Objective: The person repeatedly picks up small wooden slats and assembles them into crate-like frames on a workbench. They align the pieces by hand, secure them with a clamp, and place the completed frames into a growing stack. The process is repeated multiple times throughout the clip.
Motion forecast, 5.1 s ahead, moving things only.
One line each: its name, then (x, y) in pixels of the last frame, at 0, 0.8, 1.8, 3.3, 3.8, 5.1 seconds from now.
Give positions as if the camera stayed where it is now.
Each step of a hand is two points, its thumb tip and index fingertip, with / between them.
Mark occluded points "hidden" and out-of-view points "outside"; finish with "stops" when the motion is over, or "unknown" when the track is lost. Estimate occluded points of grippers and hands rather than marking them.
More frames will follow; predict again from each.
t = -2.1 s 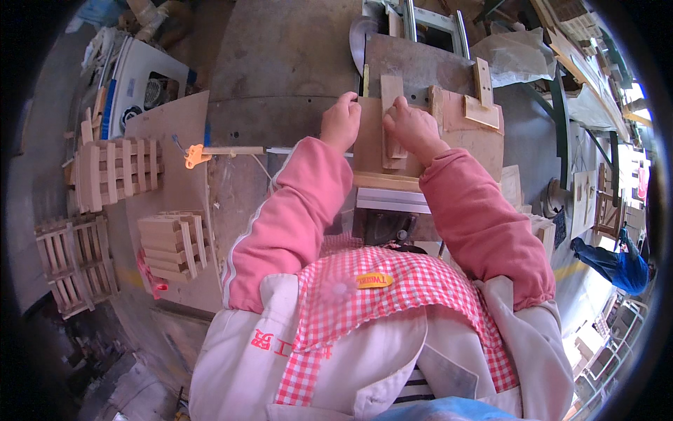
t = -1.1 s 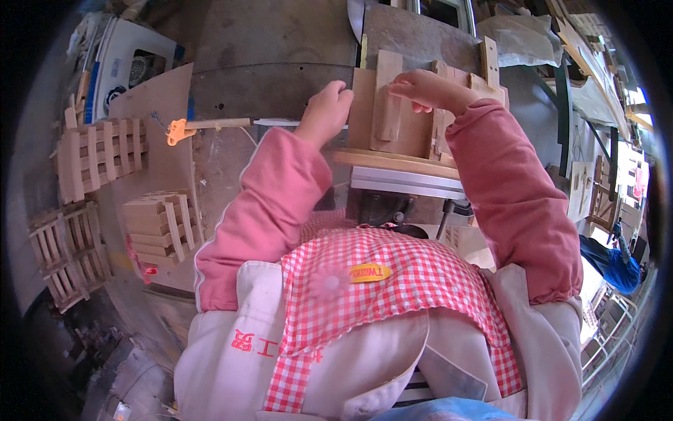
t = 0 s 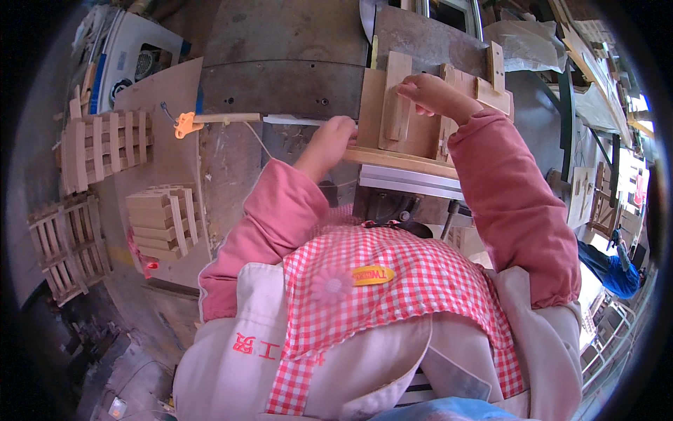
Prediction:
wooden hold-down block with handle: (396, 101) (399, 101) (400, 94) (405, 45) (406, 27) (405, 12)
bunch of wooden slats: (371, 111) (371, 109) (372, 108) (376, 66) (378, 49) (382, 31)
sliding saw table with clamped fence: (428, 72) (428, 72) (433, 82) (437, 37) (437, 22) (436, 6)
left hand: (350, 117)/(355, 120) (360, 137)/(351, 145) (399, 196)/(416, 161) (408, 149)/(421, 112) (410, 129)/(424, 92) (415, 105)/(423, 74)
right hand: (398, 88)/(404, 95) (387, 105)/(404, 93) (390, 105)/(405, 92) (391, 61)/(407, 49) (392, 43)/(408, 33) (393, 27)/(405, 16)

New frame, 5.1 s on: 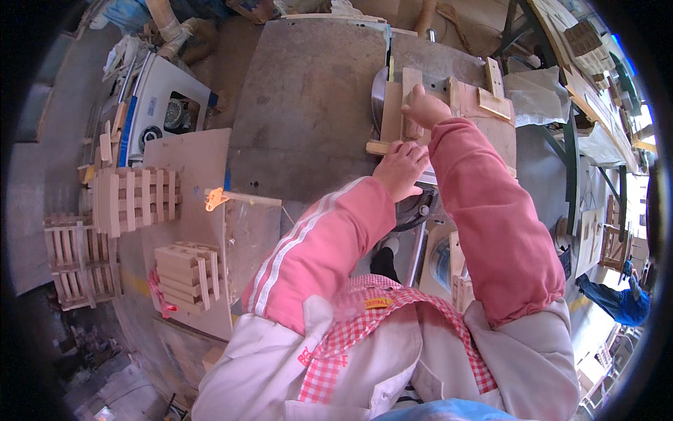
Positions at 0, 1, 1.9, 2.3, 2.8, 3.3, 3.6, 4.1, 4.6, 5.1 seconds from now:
wooden hold-down block with handle: (411, 103) (479, 199) (482, 218) stops
bunch of wooden slats: (392, 114) (402, 215) (395, 227) (394, 231) (390, 236) (386, 237) (385, 234) (388, 232) (387, 259) (360, 290)
sliding saw table with clamped fence: (441, 91) (437, 182) (431, 196) stops
left hand: (420, 191)/(427, 162) (402, 288)/(413, 259) (366, 200)/(360, 196) (370, 211)/(361, 207) (372, 224)/(361, 217) (368, 235)/(356, 227) (367, 245)/(354, 237) (348, 205)/(364, 195) (372, 248)/(367, 232) (352, 283)/(348, 268)
right hand: (403, 108)/(415, 94) (470, 201)/(482, 184) (408, 182)/(409, 177) (402, 204)/(401, 195) (398, 220)/(398, 209) (396, 232)/(396, 215) (394, 233)/(395, 215) (402, 235)/(402, 217) (406, 252)/(402, 235) (379, 278)/(371, 261)

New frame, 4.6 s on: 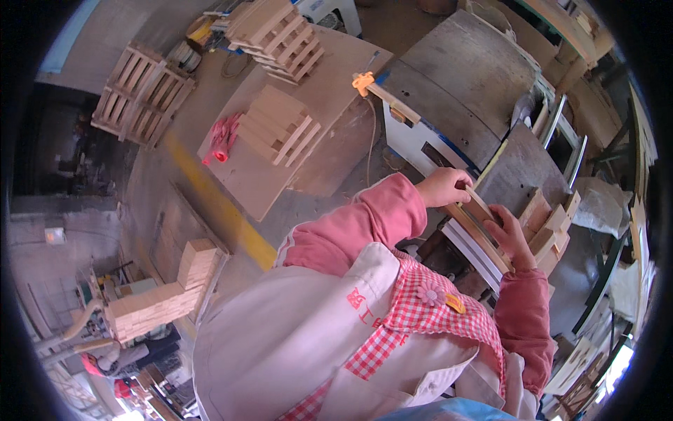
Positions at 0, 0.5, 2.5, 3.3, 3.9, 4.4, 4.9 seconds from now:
bunch of wooden slats: (480, 210) (454, 217) (257, 103) stops
bunch of wooden slats: hidden hidden hidden hidden (481, 320) (491, 303) (508, 313)
left hand: (467, 199)/(468, 187) (437, 218)/(438, 205) (253, 114)/(244, 110) (380, 115)/(383, 97) (473, 237)/(487, 227) stops
right hand: (485, 225)/(488, 210) (462, 226)/(462, 209) (491, 236)/(492, 231) (500, 240)/(508, 231) (494, 328)/(491, 328) (500, 301)/(497, 321) (501, 307)/(499, 311)

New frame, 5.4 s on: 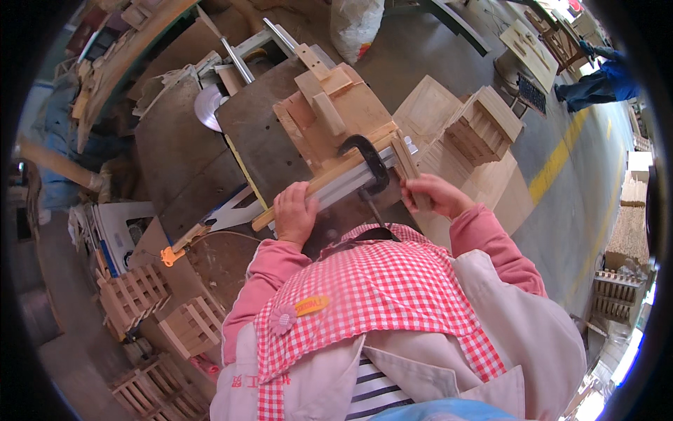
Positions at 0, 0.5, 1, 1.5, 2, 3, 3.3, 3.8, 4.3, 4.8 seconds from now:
bunch of wooden slats: (410, 172) (369, 176) (281, 170) (277, 189) (314, 168) (316, 131) (333, 131) (323, 138) (298, 155) (264, 152)
orange air blow gun: (171, 255) (171, 255) (171, 255) (171, 255) (183, 255) (221, 202) (206, 224) (177, 243) (175, 255) (169, 256)
sliding saw table with clamped fence: (278, 128) (278, 128) (278, 128) (278, 128) (278, 128) (278, 128) (278, 128) (278, 128) (278, 128) (263, 109)
left hand: (314, 200)/(306, 184) (337, 180)/(342, 166) (304, 188)/(301, 181) (249, 218)/(241, 198) (188, 252)/(183, 254) (230, 207)/(224, 211) (216, 229)/(210, 228) (187, 239)/(185, 240) (180, 254)/(175, 259) (281, 185)/(270, 169)
right hand: (412, 183)/(403, 184) (373, 202)/(363, 196) (312, 163)/(278, 181) (291, 217)/(285, 208) (322, 184)/(320, 185) (319, 147)/(317, 148) (333, 146)/(332, 147) (330, 155)/(326, 149) (315, 175)/(314, 155) (284, 147)/(275, 135)

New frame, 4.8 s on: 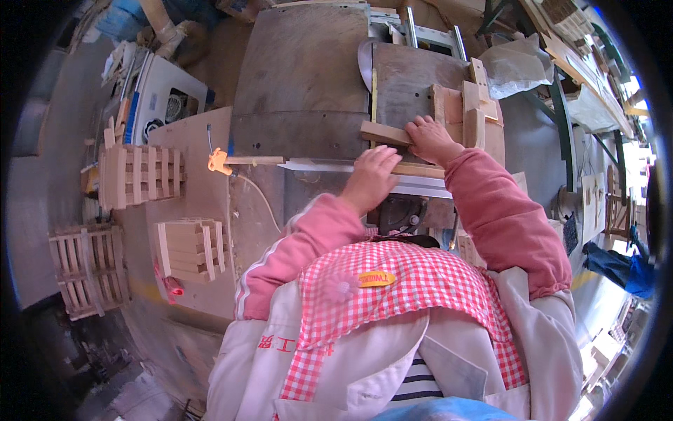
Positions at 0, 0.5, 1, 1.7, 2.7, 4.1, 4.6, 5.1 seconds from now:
bunch of wooden slats: (389, 135) (389, 138) (389, 147) (393, 149) (400, 143) stops
left hand: (394, 180)/(395, 159) (409, 199)/(403, 163) (410, 209)/(402, 170) (409, 210)/(403, 171) (365, 113)/(359, 111) (355, 135)/(352, 137) (357, 124)/(354, 121) (354, 110)/(350, 104)
right hand: (410, 146)/(410, 130) (404, 144)/(402, 131) (405, 143)/(400, 133) (404, 129)/(399, 124) (417, 113)/(409, 111) (483, 127)/(486, 115) (468, 132)/(481, 112) (475, 126)/(482, 112)

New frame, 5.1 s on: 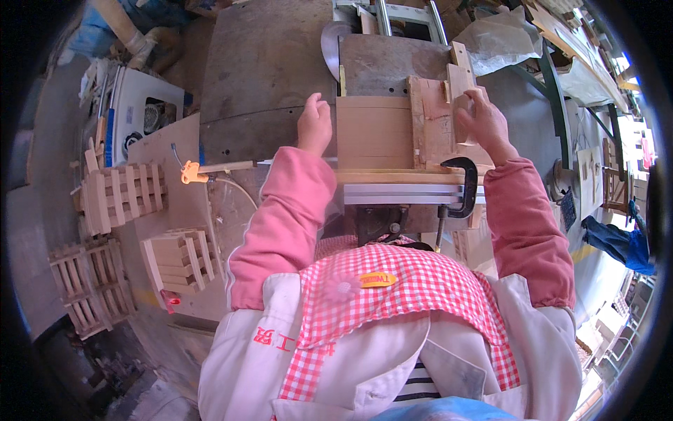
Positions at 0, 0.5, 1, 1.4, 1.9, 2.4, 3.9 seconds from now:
wooden hold-down block with handle: (461, 105) (379, 119) (372, 98) (375, 122) stops
bunch of wooden slats: (374, 133) (358, 135) (358, 135) (355, 134) stops
left hand: (323, 103)/(320, 97) (333, 105)/(330, 95) (336, 105)/(333, 97) (336, 106)/(333, 96) (336, 109)/(334, 97) (338, 111)/(337, 99) (330, 149)/(329, 144)
right hand: (458, 110)/(465, 93) (376, 114)/(385, 101) (370, 103)/(380, 94) (380, 118)/(382, 107) (404, 110)/(402, 104) (367, 122)/(379, 101) (365, 115)/(375, 115)

